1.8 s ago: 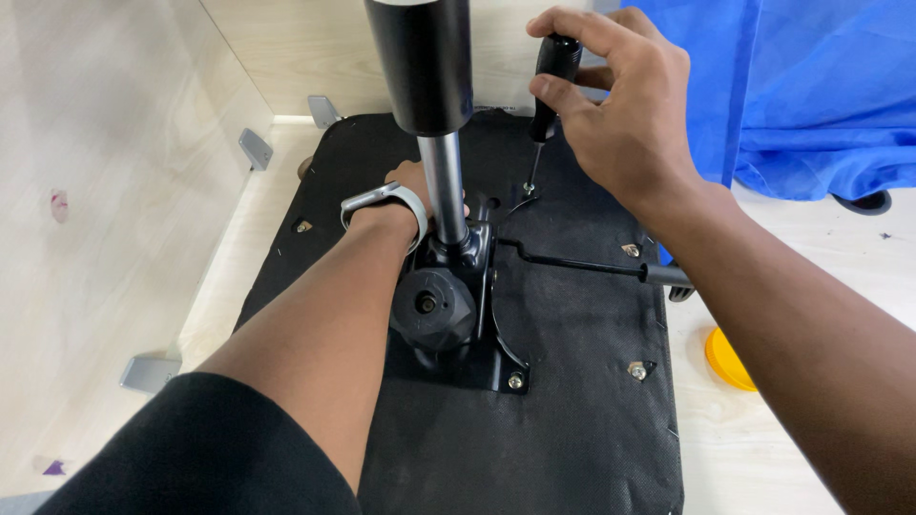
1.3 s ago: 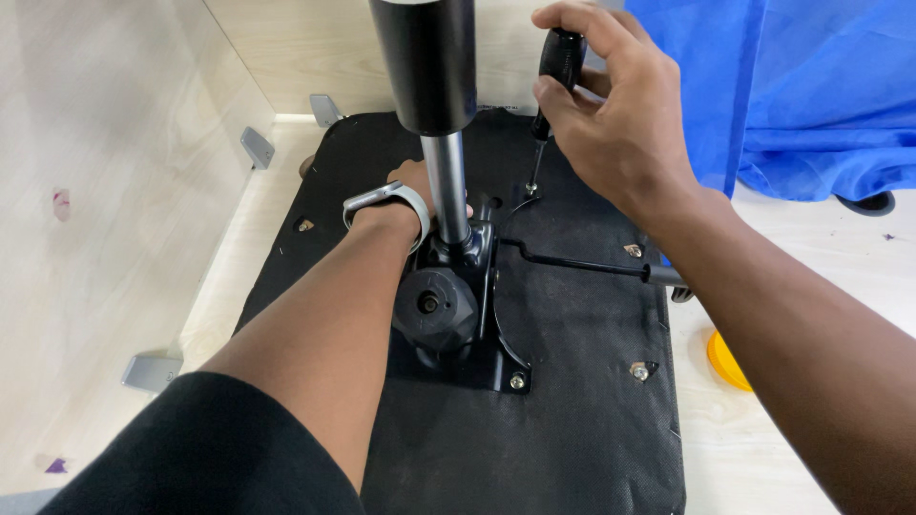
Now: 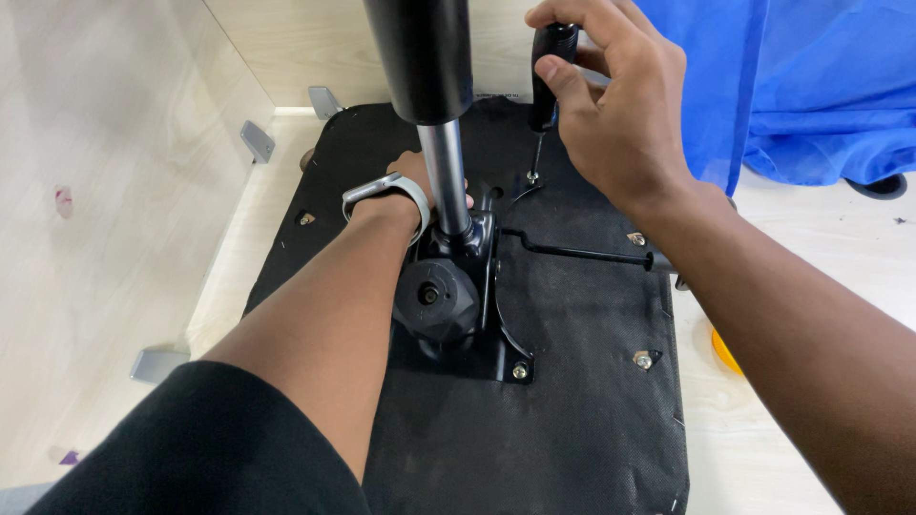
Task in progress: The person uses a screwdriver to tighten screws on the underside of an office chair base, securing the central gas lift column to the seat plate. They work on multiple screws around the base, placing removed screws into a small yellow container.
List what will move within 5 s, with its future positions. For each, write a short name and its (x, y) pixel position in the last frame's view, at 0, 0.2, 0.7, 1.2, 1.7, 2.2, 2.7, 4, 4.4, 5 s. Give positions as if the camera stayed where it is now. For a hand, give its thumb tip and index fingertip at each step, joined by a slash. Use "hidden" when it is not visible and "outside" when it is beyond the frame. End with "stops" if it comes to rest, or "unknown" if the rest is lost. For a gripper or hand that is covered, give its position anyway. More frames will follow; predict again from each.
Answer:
left hand: (466, 194)/(459, 193) (466, 198)/(458, 191) (467, 199)/(458, 191) (468, 204)/(458, 191) (466, 198)/(460, 190) (467, 201)/(459, 191) (466, 201)/(454, 187) (457, 194)/(451, 177) (461, 186)/(449, 174) (467, 198)/(457, 192)
right hand: (546, 57)/(538, 17) (549, 47)/outside (535, 57)/(542, 24) (558, 60)/(558, 11) (532, 58)/(549, 18) (558, 56)/(555, 8) (545, 63)/(567, 24) (567, 60)/(572, 34) (546, 63)/(566, 12) (574, 59)/(581, 8)

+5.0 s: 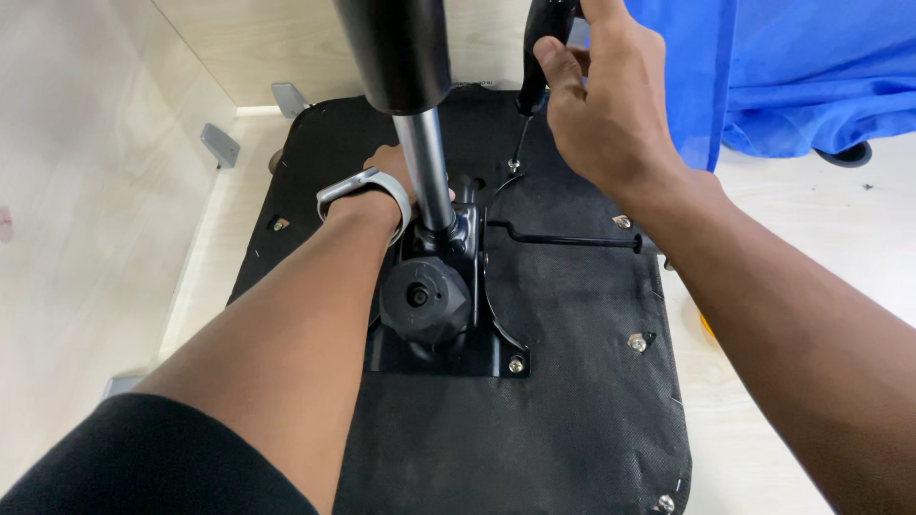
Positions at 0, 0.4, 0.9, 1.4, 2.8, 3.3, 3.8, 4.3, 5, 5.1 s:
left hand: (445, 194)/(435, 188) (445, 175)/(442, 184) (440, 176)/(440, 183) (443, 184)/(440, 186) (448, 181)/(440, 187) (449, 187)/(439, 186) (448, 183)/(440, 186) (449, 189)/(441, 188) (444, 179)/(443, 184) (445, 170)/(448, 180)
right hand: (546, 43)/outside (537, 45)/outside (557, 38)/outside (542, 35)/(562, 2) (555, 35)/outside (533, 35)/outside (541, 38)/(548, 10) (534, 30)/(538, 3) stops

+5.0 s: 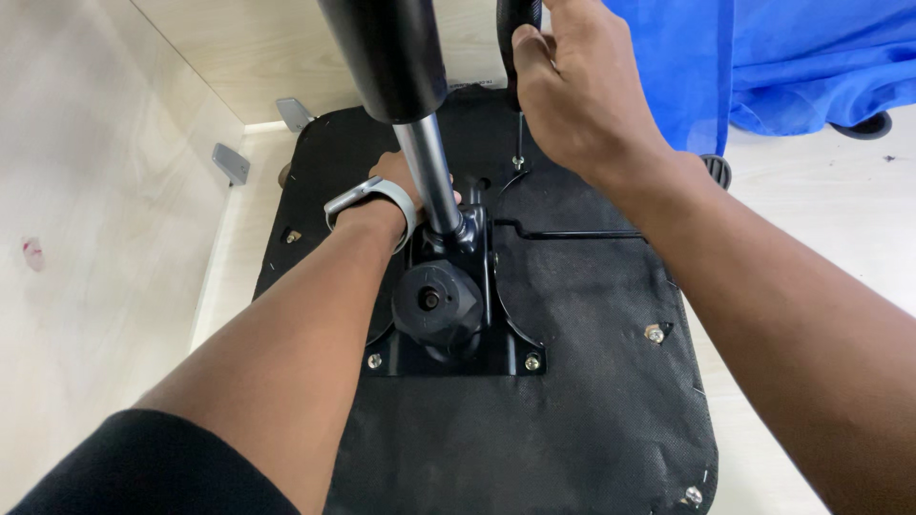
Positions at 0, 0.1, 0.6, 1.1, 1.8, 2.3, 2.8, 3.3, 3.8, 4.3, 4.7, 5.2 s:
left hand: (446, 181)/(444, 187) (445, 173)/(449, 182) (449, 195)/(441, 192) (440, 169)/(447, 182) (439, 171)/(447, 182) (441, 172)/(446, 182) (452, 191)/(443, 184) (452, 198)/(437, 183) (449, 193)/(434, 184) (458, 203)/(423, 180) (464, 201)/(409, 199) (468, 198)/(421, 202)
right hand: (533, 38)/(525, 1) (540, 41)/outside (510, 32)/outside (527, 35)/(539, 25) (514, 39)/outside (499, 44)/outside (520, 38)/outside (488, 55)/(501, 8) (490, 35)/outside (499, 41)/outside (503, 32)/(506, 7) (526, 25)/outside

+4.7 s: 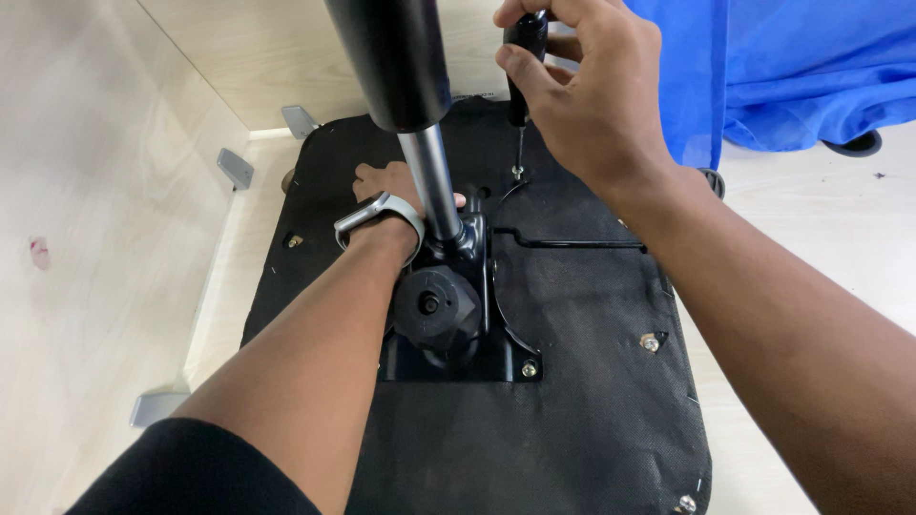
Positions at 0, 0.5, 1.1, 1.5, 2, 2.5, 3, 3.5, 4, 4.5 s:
black-handled screwdriver: (520, 92) (527, 83) (534, 94) (539, 89) (537, 91) (531, 85) (536, 83) (530, 81) stops
left hand: (463, 207)/(410, 204) (467, 204)/(421, 208) (468, 205)/(416, 199) (466, 206)/(408, 194) (463, 207)/(421, 197) (463, 208)/(424, 192) (460, 215)/(431, 190) (460, 211)/(433, 189) (459, 215)/(431, 178) (461, 214)/(431, 180)
right hand: (503, 46)/(506, 22) (525, 39)/outside (506, 47)/(518, 5) (528, 45)/outside (523, 45)/outside (530, 38)/outside (535, 47)/outside (532, 38)/outside (517, 52)/outside (533, 40)/outside

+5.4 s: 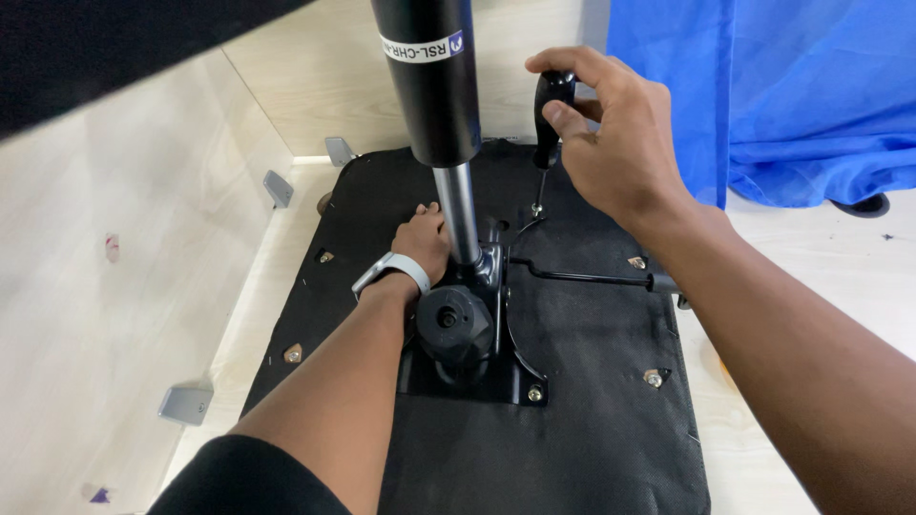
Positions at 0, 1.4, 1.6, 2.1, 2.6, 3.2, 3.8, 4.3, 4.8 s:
right hand: (551, 102)/(531, 60) (541, 108)/(541, 60) (529, 113)/(525, 73) (537, 112)/(512, 63) (527, 107)/(527, 64) (546, 109)/(524, 55) (543, 109)/(530, 65) (550, 104)/(532, 55) (540, 101)/(531, 72)

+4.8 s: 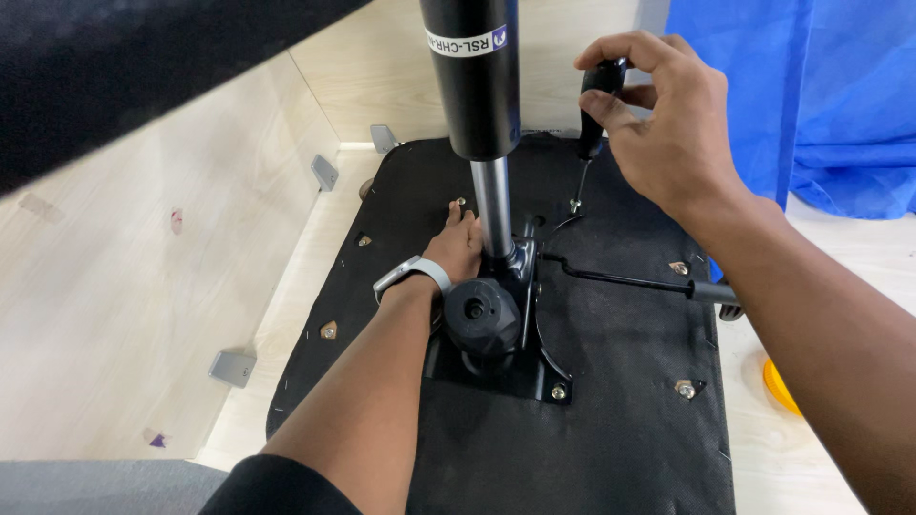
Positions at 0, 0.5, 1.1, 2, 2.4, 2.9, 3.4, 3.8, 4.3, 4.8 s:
black-handled screwdriver: (593, 129) (598, 120) (588, 137) (620, 134) (659, 146) (659, 192) (638, 253) (647, 312) (671, 347) (737, 363)
small silver screw: (575, 205) (572, 202) (548, 210) (548, 210) (542, 208) (525, 196) (462, 233) (540, 427) hidden hidden
left hand: (477, 222)/(471, 212) (476, 224)/(472, 221) (478, 218)/(472, 208) (494, 204)/(492, 209) (526, 213)/(530, 192) (515, 191)/(513, 189) (449, 195)/(451, 190) (467, 252)/(465, 237) (555, 236)/(550, 217) (657, 224)/(652, 208)
right hand: (589, 92)/(583, 62) (613, 90)/(602, 36) (590, 112)/(584, 79) (635, 101)/(642, 38) (708, 49)/(702, 53) (670, 74)/(673, 54) (580, 161)/(586, 155) (565, 223)/(570, 236) (580, 253)/(586, 276) (670, 246)/(653, 262)

